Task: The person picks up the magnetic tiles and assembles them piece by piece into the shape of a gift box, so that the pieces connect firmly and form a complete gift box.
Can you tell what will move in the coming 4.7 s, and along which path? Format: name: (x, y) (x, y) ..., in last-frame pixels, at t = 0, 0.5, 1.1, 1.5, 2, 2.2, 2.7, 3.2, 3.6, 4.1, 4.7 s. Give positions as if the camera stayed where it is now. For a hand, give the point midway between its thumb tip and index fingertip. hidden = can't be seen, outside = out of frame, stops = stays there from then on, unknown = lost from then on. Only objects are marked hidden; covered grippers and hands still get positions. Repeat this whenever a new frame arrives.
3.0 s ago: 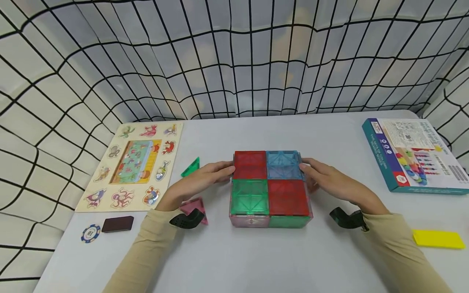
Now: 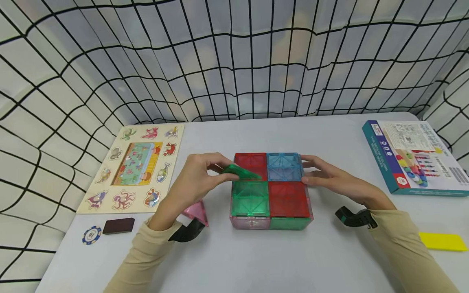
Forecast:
green triangular magnetic tile: (241, 172) (249, 175) (248, 176) (248, 176) (248, 176) (248, 176) (248, 176) (250, 176) (249, 176) stops
pink triangular magnetic tile: (197, 212) (197, 212) (197, 212) (195, 212) (198, 211) (200, 201) (275, 184) (303, 156) (294, 169) (288, 176) (291, 177)
left hand: (228, 174) (239, 178) (210, 166) (193, 207) (191, 210) (192, 203) (264, 185) (243, 174) (239, 179) (234, 178) (234, 176)
right hand: (291, 168) (292, 168) (291, 168) (291, 169) (293, 168) (298, 161) (271, 188) (304, 161) (295, 169) (286, 178) (296, 172)

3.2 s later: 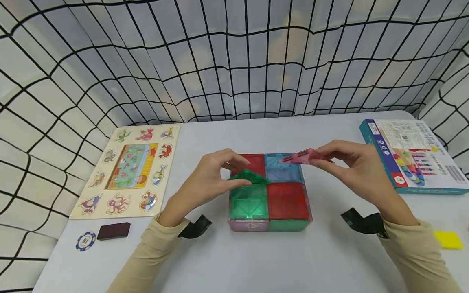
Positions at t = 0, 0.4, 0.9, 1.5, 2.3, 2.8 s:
pink triangular magnetic tile: (302, 157) (292, 170) (287, 177) (289, 178) stops
left hand: (241, 176) (237, 181) (232, 181) (231, 178) (200, 152) unknown
right hand: (303, 162) (294, 171) (285, 179) (294, 173) (311, 162) unknown

